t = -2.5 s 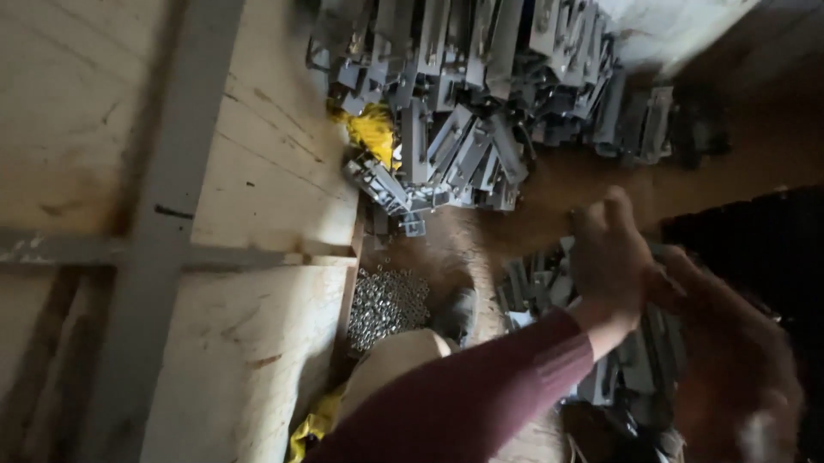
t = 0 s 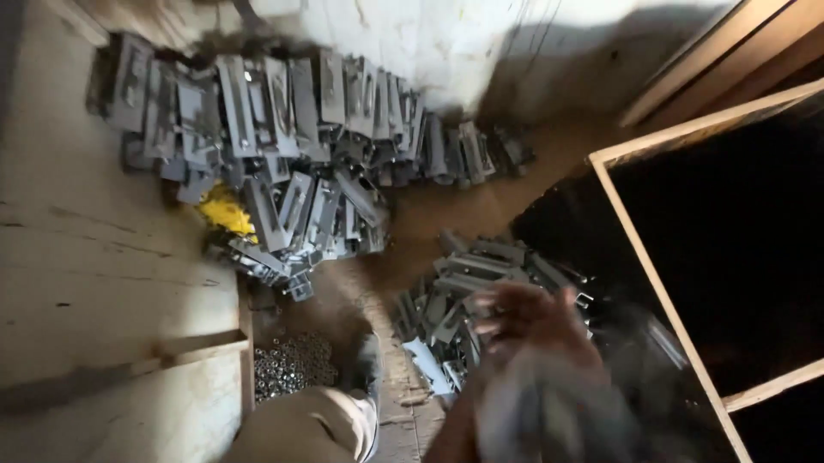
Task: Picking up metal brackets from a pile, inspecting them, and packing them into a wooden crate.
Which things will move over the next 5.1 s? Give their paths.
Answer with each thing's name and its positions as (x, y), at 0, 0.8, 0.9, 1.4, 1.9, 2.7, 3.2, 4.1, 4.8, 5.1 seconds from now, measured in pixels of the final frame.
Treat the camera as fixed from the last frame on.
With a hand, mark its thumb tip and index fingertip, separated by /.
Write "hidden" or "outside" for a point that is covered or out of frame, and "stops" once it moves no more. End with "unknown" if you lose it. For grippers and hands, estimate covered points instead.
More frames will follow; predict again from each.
grey metal angle bracket with bolts: (547, 405) (518, 290) (513, 290) (484, 279) (484, 294) (486, 302) (483, 298) (469, 288) (461, 284) (447, 279)
left hand: (534, 357)/(524, 268) (529, 275)/(520, 243) (533, 270)/(518, 246) (506, 254)/(493, 243) (498, 271)/(476, 247) (456, 245)/(482, 238) (467, 250)/(482, 234) (451, 244)/(468, 235) (437, 238)/(441, 228) (427, 226)/(416, 219)
right hand: (573, 285)/(508, 283) (534, 310)/(514, 272) (527, 313)/(508, 271) (491, 303)/(509, 269) (517, 287)/(538, 255) (535, 284)/(529, 295) (534, 289)/(529, 291) (507, 306)/(514, 293) (495, 313)/(504, 324) (481, 339)/(496, 311)

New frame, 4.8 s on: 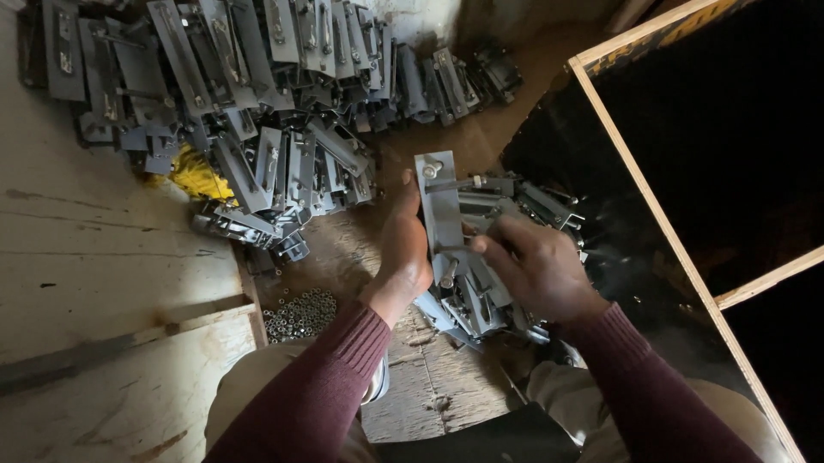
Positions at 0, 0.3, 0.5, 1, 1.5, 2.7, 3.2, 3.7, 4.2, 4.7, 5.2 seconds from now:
grey metal angle bracket with bolts: (442, 219) (428, 215) (418, 213) (411, 208) (410, 208) (464, 221) (474, 218) (476, 220) (472, 220) (419, 218) (426, 217)
left hand: (409, 172)/(418, 164) (395, 160)/(390, 158) (394, 165)/(384, 169) (391, 181)/(406, 194) (400, 181)/(407, 195) (463, 203)/(462, 220) (472, 207)/(470, 223) (474, 210)/(473, 226) (467, 200)/(468, 227) (389, 179)/(400, 186) (395, 162)/(384, 174)
right hand: (478, 243)/(490, 254) (467, 271)/(479, 241) (450, 271)/(448, 261) (450, 267)/(458, 255) (458, 265)/(469, 265) (492, 213)/(512, 182) (498, 209)/(519, 200) (516, 202)/(528, 224) (536, 191)/(534, 206) (467, 267)/(466, 249) (464, 272)/(478, 264)

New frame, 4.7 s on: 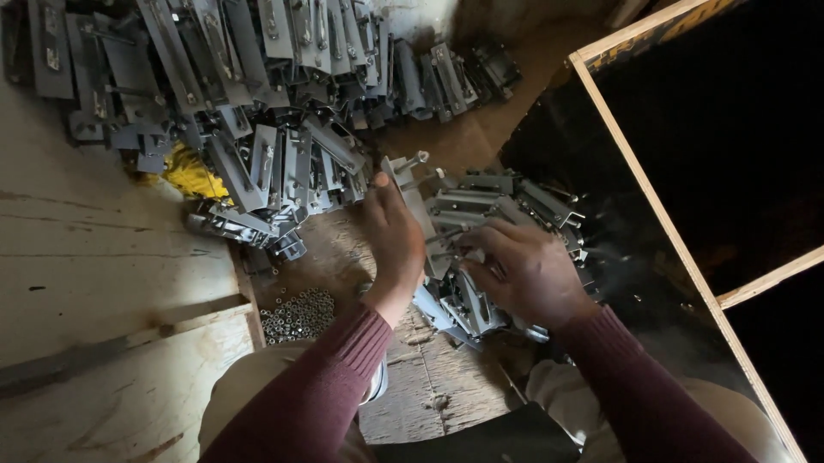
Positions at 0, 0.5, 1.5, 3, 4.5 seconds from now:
grey metal angle bracket with bolts: (417, 216) (424, 215) (446, 221) (528, 197) hidden
left hand: (386, 176)/(398, 183) (392, 159)/(382, 171) (417, 171)/(421, 173) (432, 190)/(454, 200) (401, 176)/(418, 177)
right hand: (466, 265)/(465, 247) (463, 271)/(477, 262) (493, 210)/(481, 249) (537, 218)/(541, 216) (492, 233)/(498, 215)

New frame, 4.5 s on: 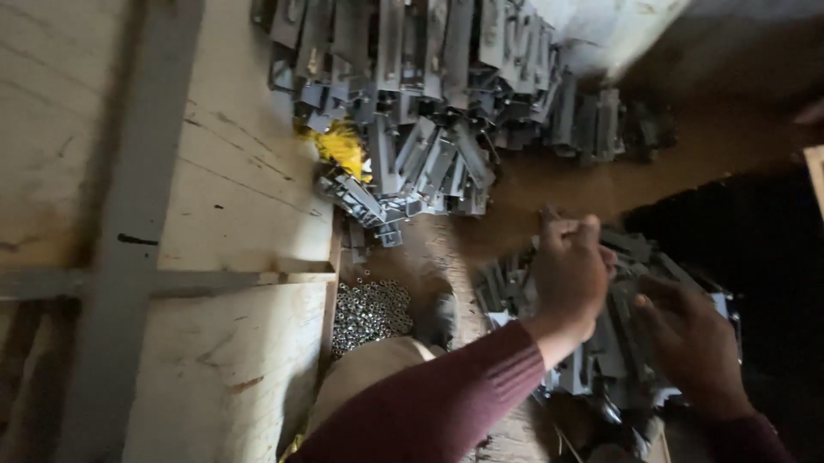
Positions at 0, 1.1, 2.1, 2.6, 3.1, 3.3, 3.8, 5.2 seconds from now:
grey metal angle bracket with bolts: hidden (499, 30) (668, 185) (742, 246) (724, 258) (704, 276) (661, 266) (670, 277)
left hand: (585, 220)/(594, 224) (521, 169)/(532, 170) (583, 157)/(650, 162) (738, 274)/(721, 196) (752, 250)/(716, 220) (811, 284)/(719, 216) (698, 256)/(663, 215) (656, 230)/(677, 229)
right hand: (638, 303)/(644, 286) (477, 40)/(505, 47) (690, 219)/(652, 224) (714, 285)/(676, 301) (718, 295)/(709, 340) (711, 327)/(675, 331) (717, 271)/(744, 237) (770, 255)/(712, 294)

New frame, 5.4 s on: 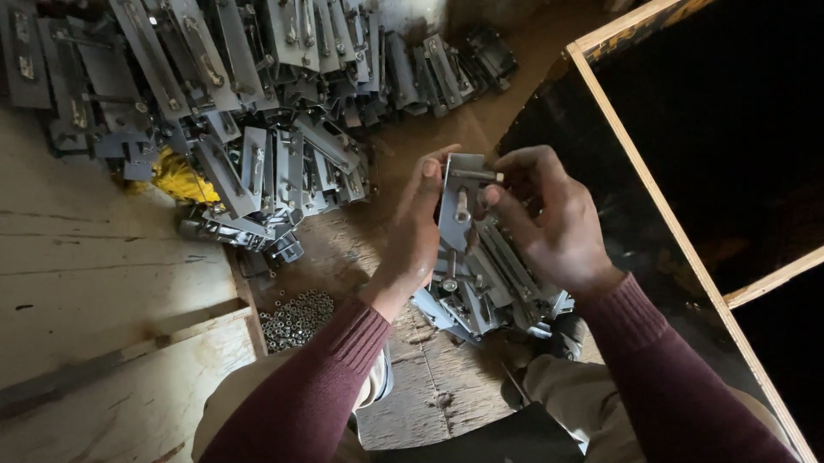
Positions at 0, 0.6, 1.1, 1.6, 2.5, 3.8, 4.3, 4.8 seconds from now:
grey metal angle bracket with bolts: (461, 206) (463, 206) (410, 196) (402, 196) (404, 195) (396, 184) stops
left hand: (428, 167)/(463, 151) (428, 171)/(462, 154) (352, 148)/(415, 156) (340, 147)/(416, 172) (346, 148)/(410, 167) (382, 156)/(375, 140) (391, 152)/(364, 136) (392, 151)/(366, 134)
right hand: (478, 192)/(491, 172) (478, 183)/(489, 189) (464, 269)/(459, 236) (450, 252)/(456, 230) (452, 237)/(462, 252) (441, 237)/(464, 243) (439, 239)/(460, 252) (441, 248)/(451, 234)

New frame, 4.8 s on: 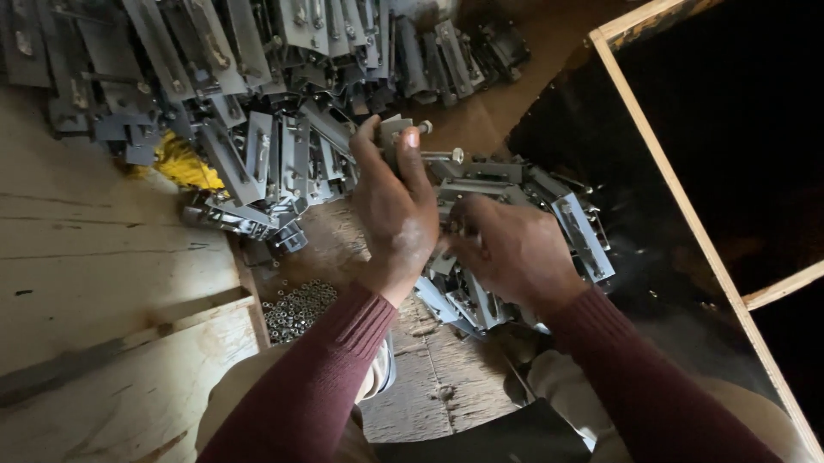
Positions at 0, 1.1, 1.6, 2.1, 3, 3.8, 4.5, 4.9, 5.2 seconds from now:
grey metal angle bracket with bolts: (412, 174) (446, 179) (449, 180) (451, 181) (452, 182) (480, 199) (547, 245) (523, 241) (523, 241)
left hand: (408, 138)/(380, 119) (462, 159)/(433, 121) (460, 159)/(434, 124) (467, 164)/(444, 125) (466, 161)/(448, 130) (463, 142)/(486, 126) (446, 152)/(467, 166) (446, 147)/(463, 160) (401, 133)/(419, 139)
right hand: (453, 240)/(463, 226) (494, 177)/(500, 214) (464, 193)/(497, 186) (498, 172)/(503, 211) (520, 167)/(496, 231) (506, 154)/(465, 157) (554, 266)/(539, 220) (510, 238)/(522, 216) (483, 243)/(496, 221)

